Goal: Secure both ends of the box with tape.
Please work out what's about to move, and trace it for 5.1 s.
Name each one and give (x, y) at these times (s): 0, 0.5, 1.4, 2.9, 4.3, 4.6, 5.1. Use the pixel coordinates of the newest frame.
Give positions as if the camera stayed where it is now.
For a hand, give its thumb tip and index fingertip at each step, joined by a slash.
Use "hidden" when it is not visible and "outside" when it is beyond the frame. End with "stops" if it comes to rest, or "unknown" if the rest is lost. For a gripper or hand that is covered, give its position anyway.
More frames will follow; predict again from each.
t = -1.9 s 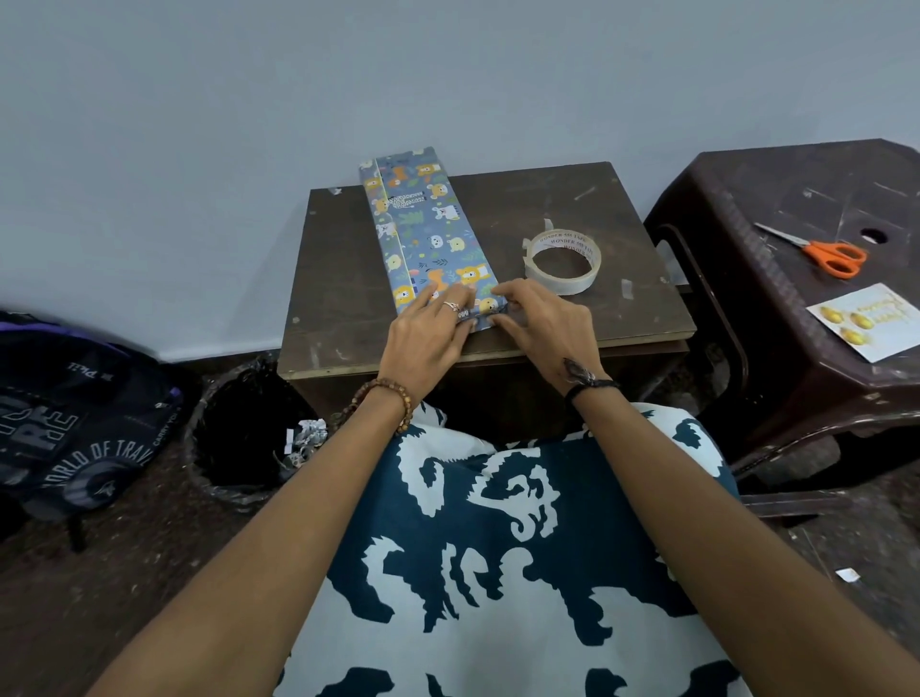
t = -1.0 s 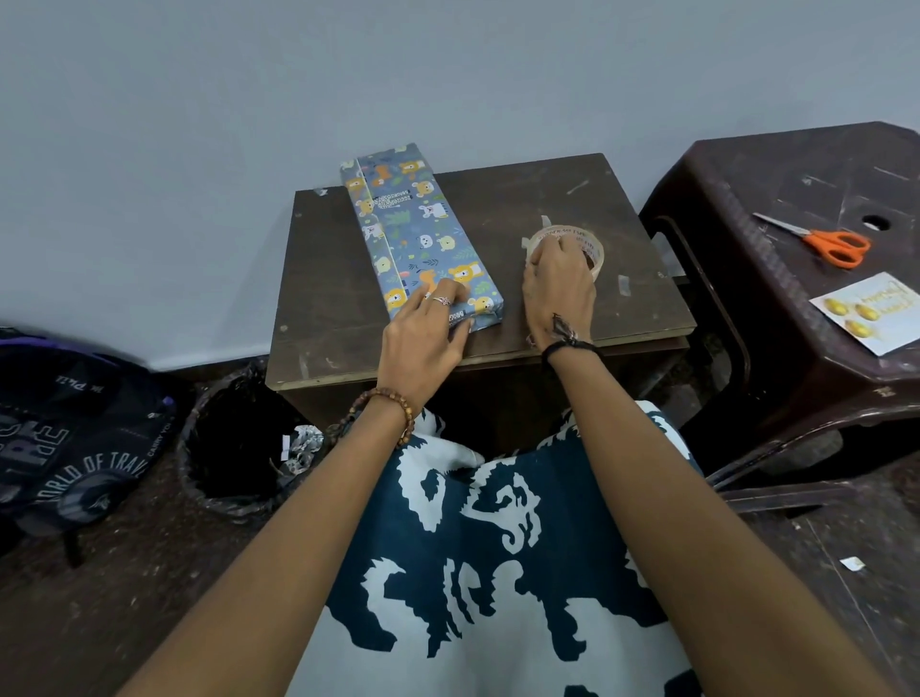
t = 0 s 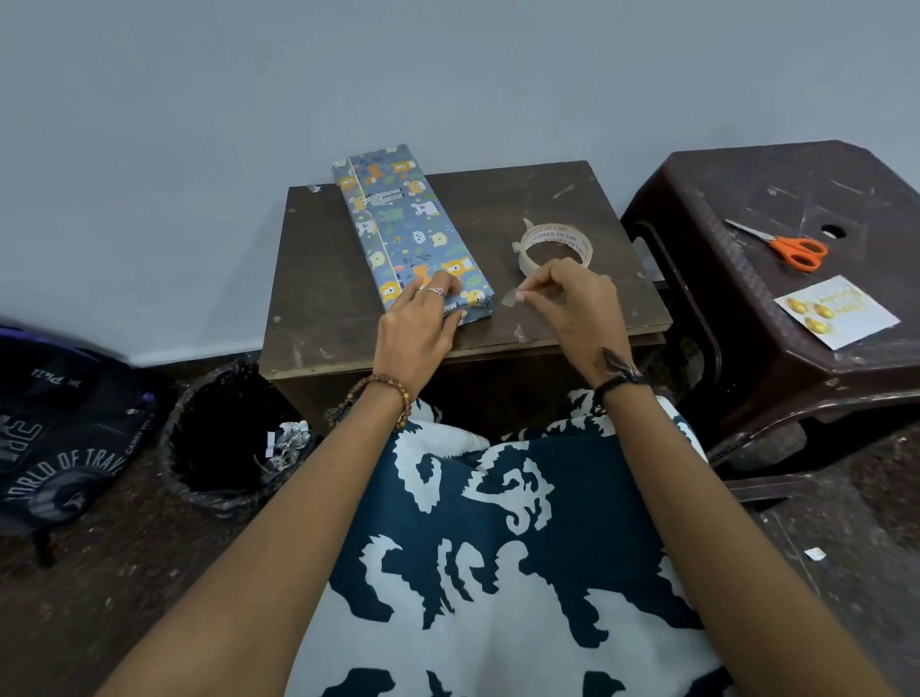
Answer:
box wrapped in blue animal-print paper: (411, 231) (411, 233) (410, 231) (404, 230) (379, 246) stops
roll of clear tape: (555, 251) (555, 251) (555, 251) (555, 251) (573, 241) (576, 243) (576, 249)
small strip of clear tape: (510, 297) (496, 308) (482, 300) hidden hidden hidden hidden
left hand: (458, 310)/(451, 294) (463, 308)/(452, 290) (460, 304)/(462, 301) (437, 318)/(460, 306) (470, 344)/(472, 278) (470, 336)/(472, 276) (478, 313)/(470, 284)
right hand: (521, 293)/(525, 294) (495, 309)/(495, 314) (485, 303)/(483, 309) (502, 301)/(493, 303) (545, 250)/(549, 250) (532, 300)/(536, 284) (520, 277)/(520, 280)

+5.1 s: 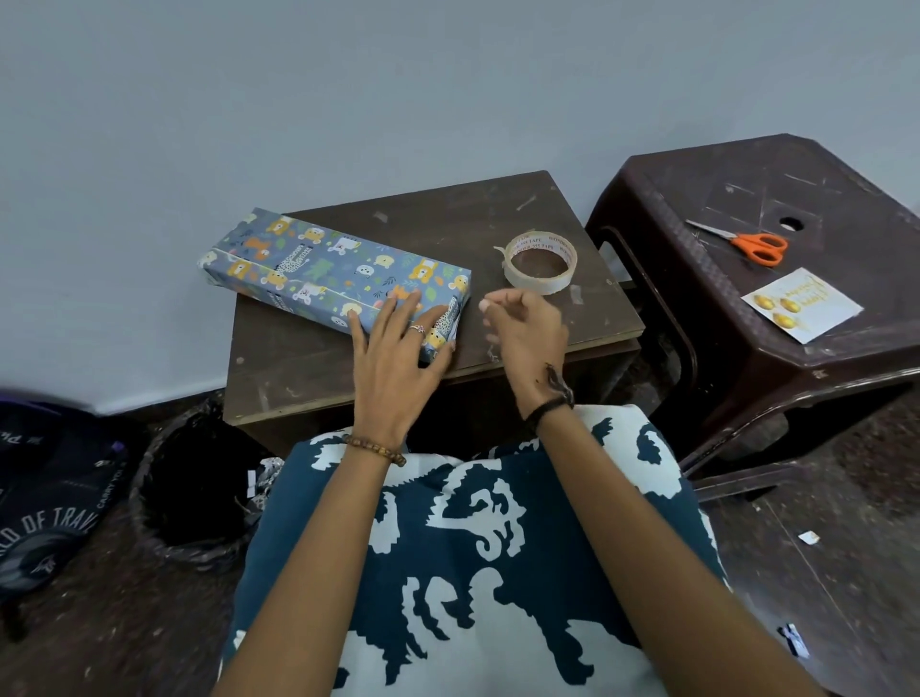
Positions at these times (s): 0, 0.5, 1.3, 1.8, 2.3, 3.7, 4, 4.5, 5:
left hand: (448, 337)/(438, 307) (431, 348)/(438, 306) (406, 326)/(444, 325) (399, 331)/(438, 327) (400, 335)/(437, 329) (404, 332)/(439, 316) stops
right hand: (487, 297)/(487, 301) (456, 340)/(462, 337) (460, 334)/(458, 329) (452, 344)/(442, 339) (443, 344)/(469, 340) (438, 343)/(437, 337) (439, 344)/(445, 338) (441, 360)/(451, 336) (437, 354)/(428, 357)

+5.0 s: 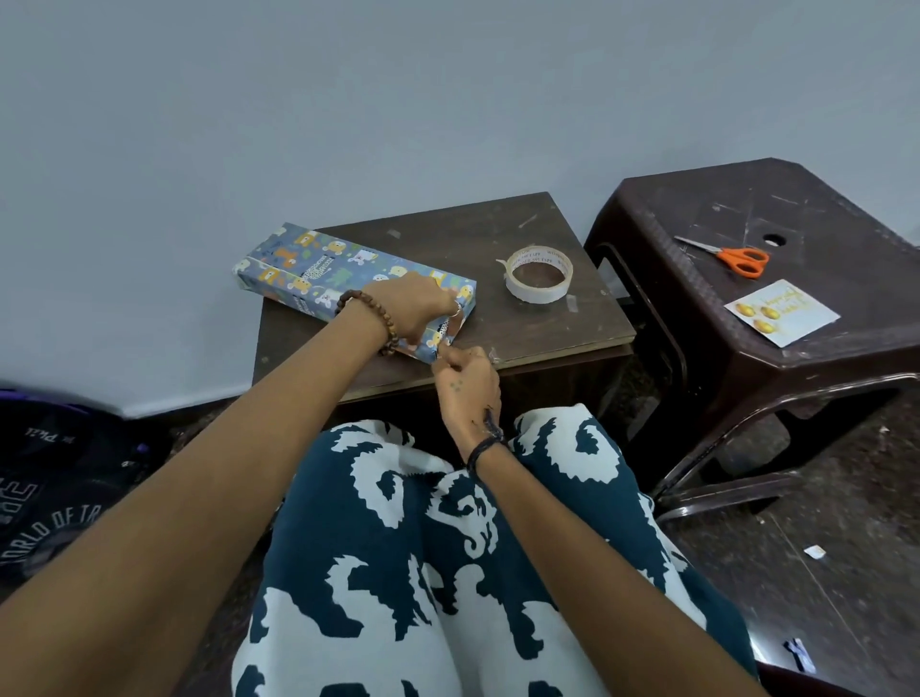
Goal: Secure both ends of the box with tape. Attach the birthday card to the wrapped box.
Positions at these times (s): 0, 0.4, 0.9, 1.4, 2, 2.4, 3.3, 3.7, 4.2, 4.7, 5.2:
box wrapped in blue animal-print paper: (356, 283) (361, 289) (391, 269) (359, 250) (457, 218) (446, 266) (401, 318) stops
white birthday card with gold balloons: (782, 312) (782, 312) (782, 312) (782, 312) (782, 312) (782, 312) (782, 312) (782, 312) (796, 306) (611, 297) (432, 289)
left hand: (411, 335)/(450, 323) (413, 329)/(374, 279) (408, 328)/(380, 302) (372, 268)/(371, 256) (310, 237)/(270, 191) (386, 298)/(371, 315) (380, 331)/(269, 342) (541, 298)/(551, 288) (758, 302)/(765, 280) (679, 316)/(707, 293) (407, 300)/(388, 288)
right hand: (443, 354)/(435, 357) (472, 291)/(478, 279) (441, 290)/(481, 267) (459, 342)/(419, 275) (484, 208)/(485, 212) (452, 295)/(454, 290) (454, 320)/(508, 343) (556, 290)/(555, 292) (764, 319)/(793, 295) (709, 329)/(696, 305) (469, 302)/(481, 265)

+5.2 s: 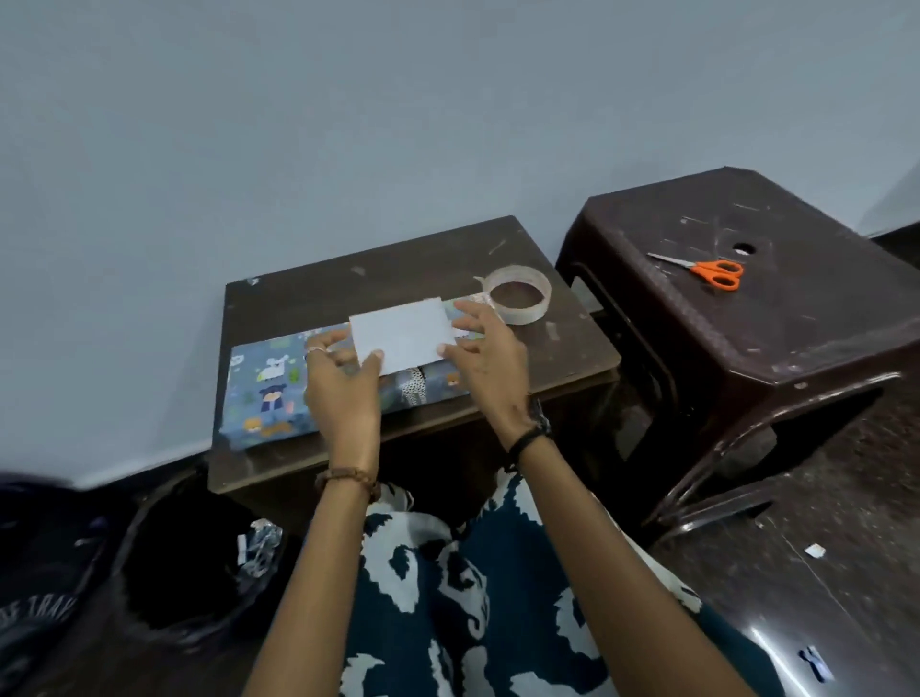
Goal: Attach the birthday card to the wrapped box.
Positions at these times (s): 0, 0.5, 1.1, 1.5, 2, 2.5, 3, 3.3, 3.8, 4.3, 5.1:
roll of clear tape: (516, 295) (526, 290) (477, 255) (486, 250) (467, 251) stops
white birthday card with gold balloons: (402, 335) (399, 346) (398, 345) (398, 344) (401, 355) (378, 330) (377, 323) (376, 322) (364, 308) (360, 328) (356, 347)
left hand: (377, 349)/(354, 337) (368, 357)/(370, 338) (371, 354)/(375, 338) (376, 349)/(374, 336) (404, 349)/(335, 316) (379, 330)/(374, 321) (372, 327)/(375, 315) (371, 326)/(372, 311) (306, 322)/(384, 303) (367, 331)/(340, 311) (374, 342)/(324, 328)
right hand: (445, 345)/(453, 304) (477, 275)/(500, 263) (489, 259)/(481, 262) (494, 253)/(494, 256) (468, 253)/(468, 252) (414, 310)/(414, 295) (391, 320)/(389, 311) (388, 316)/(401, 299) (349, 340)/(380, 296) (392, 321)/(408, 291) (386, 335)/(412, 304)

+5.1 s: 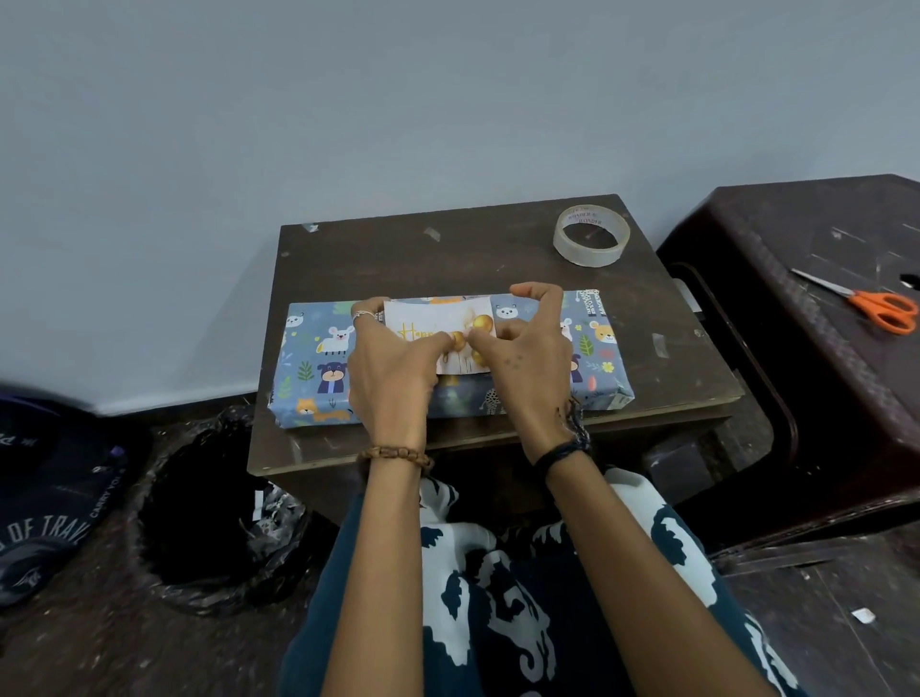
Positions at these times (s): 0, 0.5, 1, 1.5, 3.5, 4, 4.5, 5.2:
box wrapped in blue animal-print paper: (450, 358) (450, 358) (450, 358) (450, 358) (450, 358) (450, 358) (450, 358) (481, 278)
roll of clear tape: (591, 234) (591, 234) (591, 234) (591, 234) (804, 211) (819, 222) stops
white birthday card with gold balloons: (440, 333) (439, 330) (446, 330) (449, 332) (490, 235) stops
left hand: (462, 330)/(398, 301) (448, 322)/(382, 284) (449, 330)/(413, 287) (447, 332)/(420, 293) (763, 212)/(794, 204) (789, 223)/(818, 220) (511, 323)/(512, 292) (418, 309)/(330, 282)
right hand: (474, 322)/(511, 290) (470, 318)/(503, 281) (470, 322)/(488, 292) (474, 319)/(480, 299) (791, 237)/(869, 206) (780, 254)/(828, 219) (583, 316)/(605, 278) (594, 280)/(654, 248)

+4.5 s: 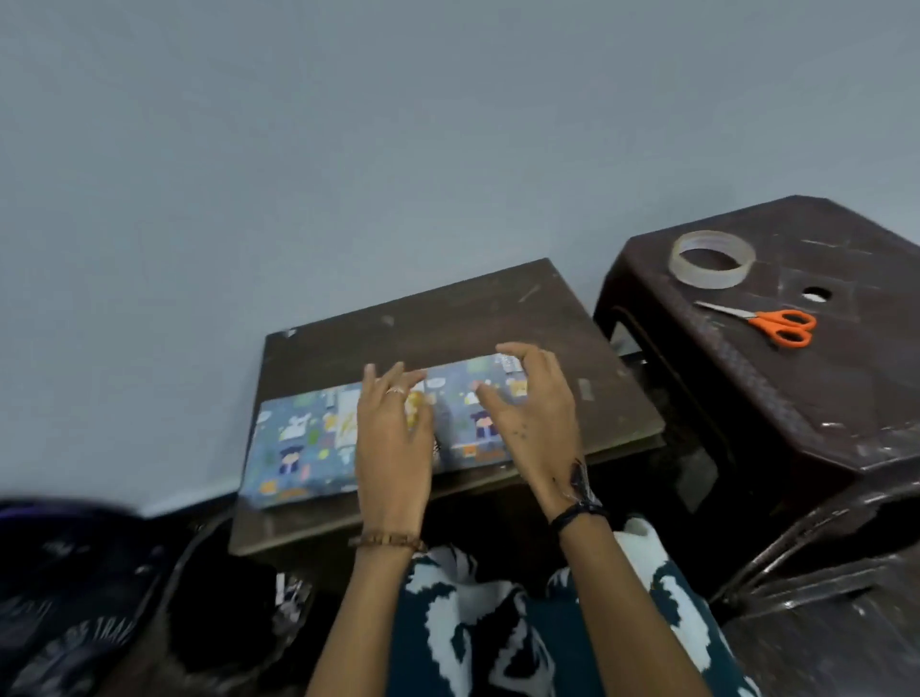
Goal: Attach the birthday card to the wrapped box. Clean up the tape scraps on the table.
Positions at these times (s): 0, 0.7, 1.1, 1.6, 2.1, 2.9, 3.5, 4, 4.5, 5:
box wrapped in blue animal-print paper: (402, 428) (420, 355) (429, 333) stops
left hand: (421, 396)/(421, 369) (357, 393)/(285, 382) (382, 366)/(317, 351) (434, 354)/(407, 320) (425, 359)/(405, 320) (469, 461)/(482, 432) (471, 468)/(476, 434) (489, 460)/(490, 430) (504, 454)/(507, 428) (503, 455)/(508, 427)
right hand: (483, 380)/(498, 344) (498, 345)/(546, 310) (504, 315)/(536, 284) (441, 338)/(437, 332) (432, 339)/(432, 333) (554, 476)/(499, 454) (500, 461)/(499, 465) (593, 394)/(600, 379) (576, 401)/(584, 379) (575, 396)/(584, 374)

